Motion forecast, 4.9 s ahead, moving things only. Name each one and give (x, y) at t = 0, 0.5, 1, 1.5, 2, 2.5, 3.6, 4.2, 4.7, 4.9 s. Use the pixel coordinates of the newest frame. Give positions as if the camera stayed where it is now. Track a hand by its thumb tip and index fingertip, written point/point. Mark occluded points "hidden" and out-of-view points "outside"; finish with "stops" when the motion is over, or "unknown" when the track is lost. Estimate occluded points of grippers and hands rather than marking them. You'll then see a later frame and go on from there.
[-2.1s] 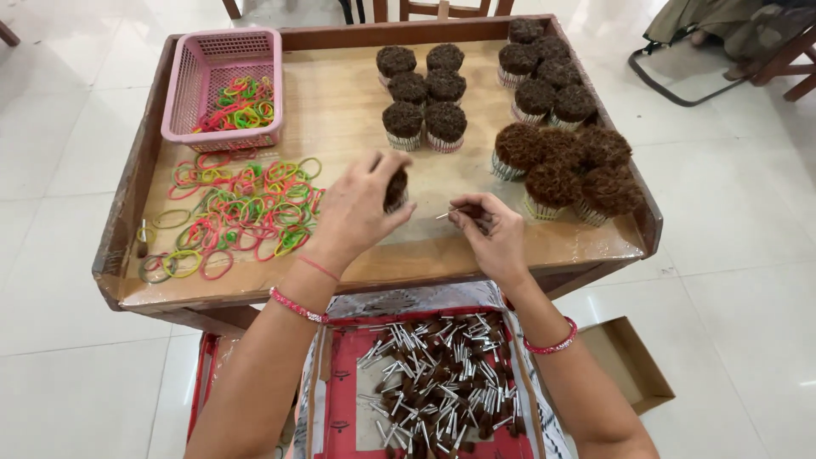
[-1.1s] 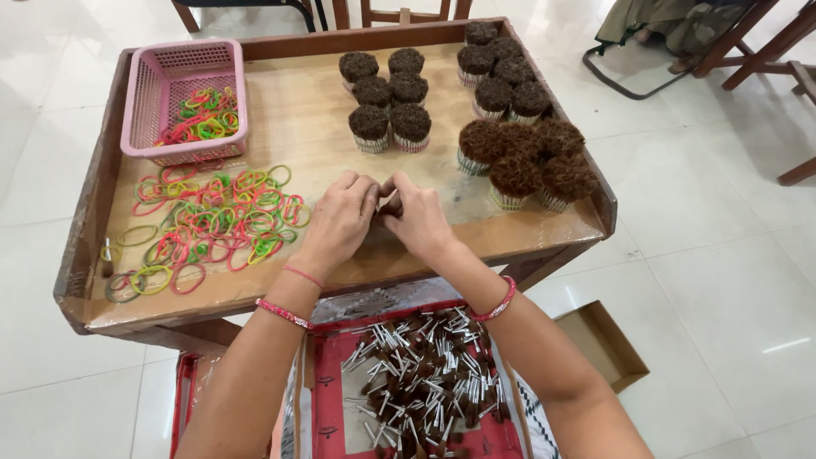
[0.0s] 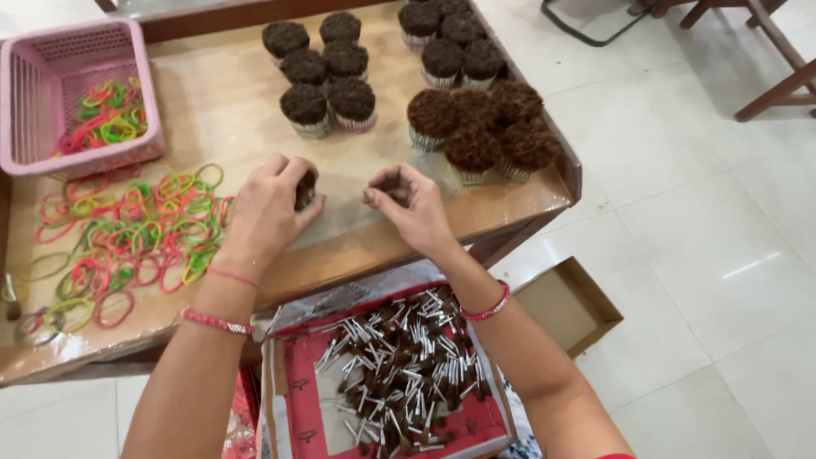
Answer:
banded bundle of brown brush heads: (305, 191) (277, 205) stops
red cardboard tray of brush heads: (385, 376) (386, 397) (378, 405) stops
bunch of loose brush heads: hidden hidden hidden (396, 409) (394, 391) (383, 411) (398, 386) (390, 410) (398, 413) (398, 409)
left hand: (318, 196)/(306, 172) (343, 331)/(335, 324) (342, 368)/(361, 351) (365, 421)/(367, 395) (388, 431)/(370, 413) (368, 408)/(357, 390) (374, 424)/(365, 415) (307, 374)/(301, 368) (368, 426)/(366, 413) (340, 399)/(337, 387)
right hand: (371, 192)/(372, 183) (443, 302)/(445, 287) (471, 355)/(462, 326) (405, 383)/(390, 385) (399, 366)/(383, 359) (379, 407)/(369, 404) (409, 364)/(392, 365) (384, 411)/(390, 422) (394, 395)/(379, 405) (396, 400)/(384, 401)

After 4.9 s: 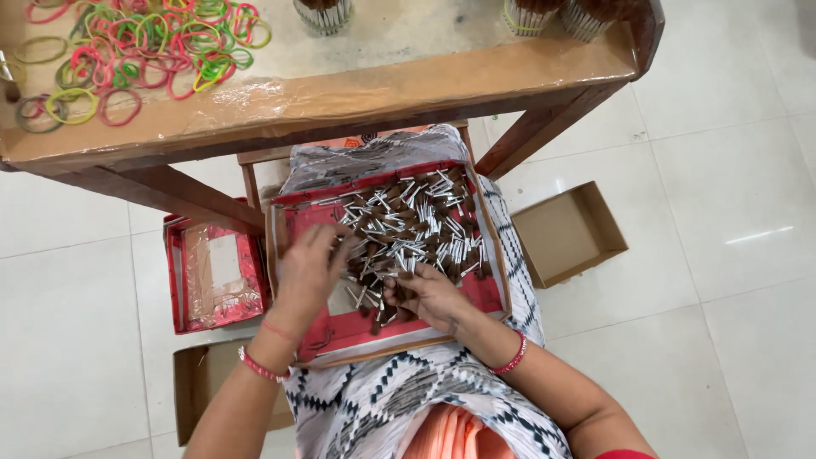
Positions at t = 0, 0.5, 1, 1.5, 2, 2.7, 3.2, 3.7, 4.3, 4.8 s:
bunch of loose brush heads: (400, 280) (405, 271) (405, 277) (401, 276) (405, 273) (407, 267) (408, 270) (410, 261) (406, 275) (411, 271)
left hand: (351, 252)/(350, 240) (331, 257)/(325, 242) (350, 221)/(347, 212) (363, 264)/(360, 247) (368, 215)/(369, 205) (397, 205)/(395, 180) (397, 268)/(404, 254) (387, 262)/(390, 240) (403, 266)/(413, 250) (408, 294)/(408, 264)
right hand: (400, 272)/(387, 271) (400, 265)/(387, 269) (396, 268)/(388, 280) (400, 265)/(386, 275) (398, 267)/(388, 273) (403, 258)/(391, 266) (413, 254)/(397, 255) (407, 256)/(392, 252) (388, 276)/(379, 274) (401, 266)/(388, 264)

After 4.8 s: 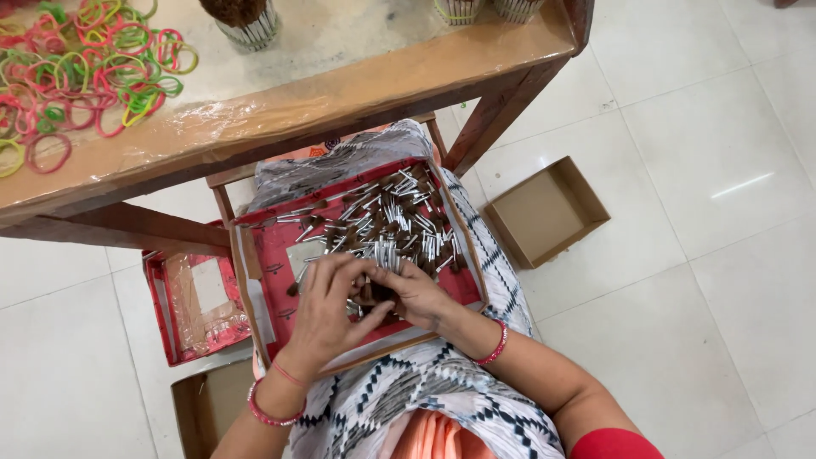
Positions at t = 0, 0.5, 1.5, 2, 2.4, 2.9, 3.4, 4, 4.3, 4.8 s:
bunch of loose brush heads: (384, 273) (391, 269) (382, 272) (385, 266) (396, 263) (399, 260) (394, 260) (383, 285) (379, 294) (388, 279)
left hand: (381, 297)/(374, 268) (335, 243)/(332, 218) (325, 232)/(317, 218) (355, 271)/(349, 259) (347, 242)/(341, 234) (351, 270)/(346, 259) (367, 283)/(366, 266) (393, 318)/(389, 240) (386, 318)/(388, 261) (306, 289)/(301, 272)
right hand: (376, 269)/(364, 269) (376, 261)/(375, 269) (370, 272)/(361, 269) (379, 265)/(370, 263) (386, 259)/(379, 254) (391, 249)/(384, 251) (388, 255)/(377, 249) (374, 281)/(364, 277) (370, 289)/(364, 287) (370, 283)/(361, 269)

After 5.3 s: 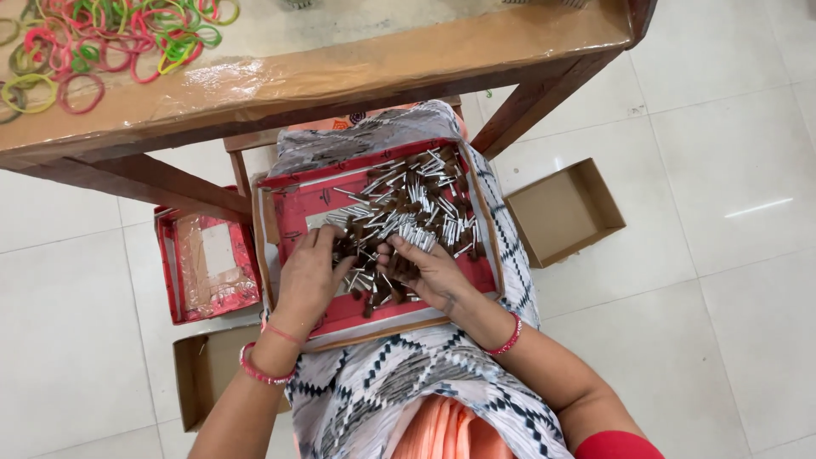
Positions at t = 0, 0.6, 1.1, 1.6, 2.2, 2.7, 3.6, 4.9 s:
bunch of loose brush heads: (408, 251) (411, 249) (397, 266) (391, 266) (403, 269) (438, 252) (430, 249) (427, 253)
left hand: (349, 259)/(338, 237) (388, 268)/(380, 255) (374, 254)/(375, 240) (374, 243)/(376, 230) (410, 297)/(423, 241) (403, 216)/(411, 186) (412, 273)/(410, 259) (420, 270)/(433, 259)
right hand: (399, 241)/(389, 242) (396, 243)/(388, 236) (382, 265)/(375, 258) (382, 268)/(372, 259) (389, 271)/(381, 253) (426, 243)/(418, 244) (420, 249)/(411, 237) (425, 243)/(412, 239)

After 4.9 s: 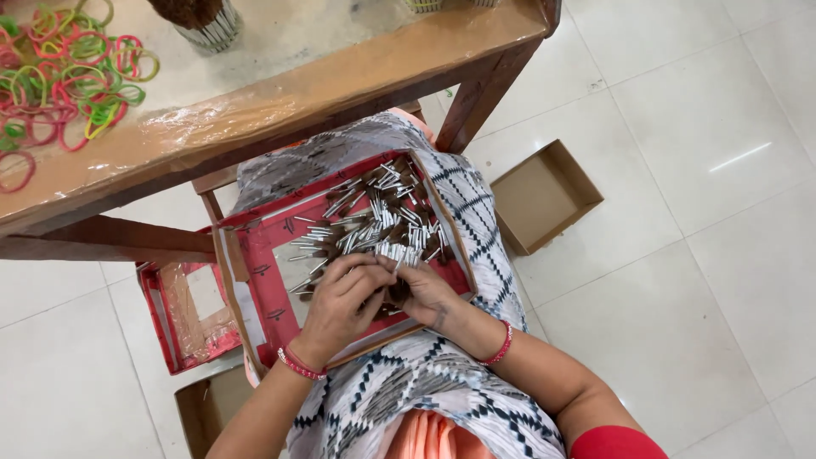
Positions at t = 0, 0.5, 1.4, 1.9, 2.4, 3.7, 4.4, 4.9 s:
bunch of loose brush heads: (395, 268) (398, 262) (388, 286) (387, 279) (397, 283) (424, 254) stops
left hand: (381, 290)/(389, 276) (362, 275)/(358, 264) (326, 262)/(338, 226) (355, 293)/(357, 276) (399, 315)/(401, 255) (397, 182)/(402, 169) (412, 203)/(428, 188) (399, 284)/(409, 267)
right hand: (392, 258)/(378, 257) (390, 255)/(379, 247) (375, 286)/(368, 283) (379, 265)/(367, 269) (382, 289)/(373, 272) (411, 258)/(408, 249) (413, 260)/(411, 246) (417, 249)/(406, 246)

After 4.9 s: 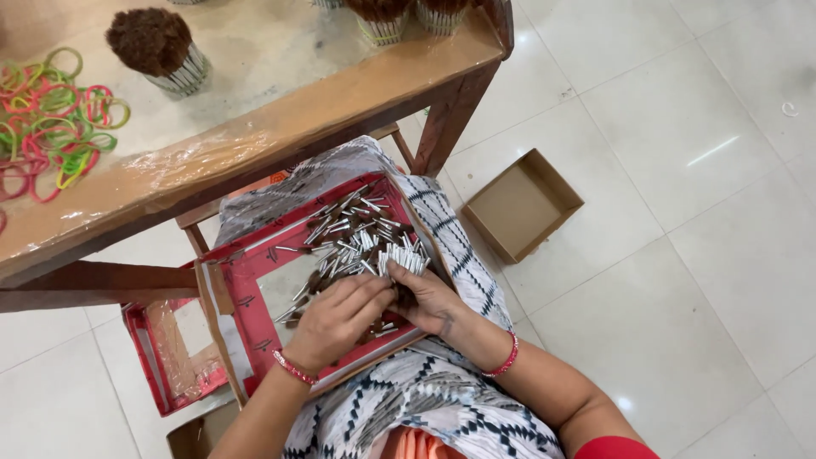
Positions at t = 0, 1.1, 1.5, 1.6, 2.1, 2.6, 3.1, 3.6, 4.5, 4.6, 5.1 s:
bunch of loose brush heads: (400, 270) (384, 300) (404, 273) (400, 278) (400, 275) (390, 276) (387, 298) (399, 277) (381, 291) (380, 296) (384, 281)
left hand: (374, 303)/(382, 285) (365, 264)/(364, 237) (354, 244)/(355, 230) (368, 284)/(373, 271) (337, 231)/(354, 215) (368, 288)/(362, 257) (392, 329)/(395, 266) (299, 249)/(303, 230) (383, 322)/(362, 253) (373, 324)/(376, 263) (273, 265)/(266, 254)
right hand: (393, 265)/(383, 264) (374, 310)/(367, 304) (395, 265)/(386, 264) (394, 266)/(382, 268) (386, 282)/(384, 270) (379, 277)/(375, 261) (376, 301)/(369, 277) (386, 277)/(380, 267) (371, 296)/(366, 273) (371, 298)/(366, 273) (367, 285)/(366, 274)

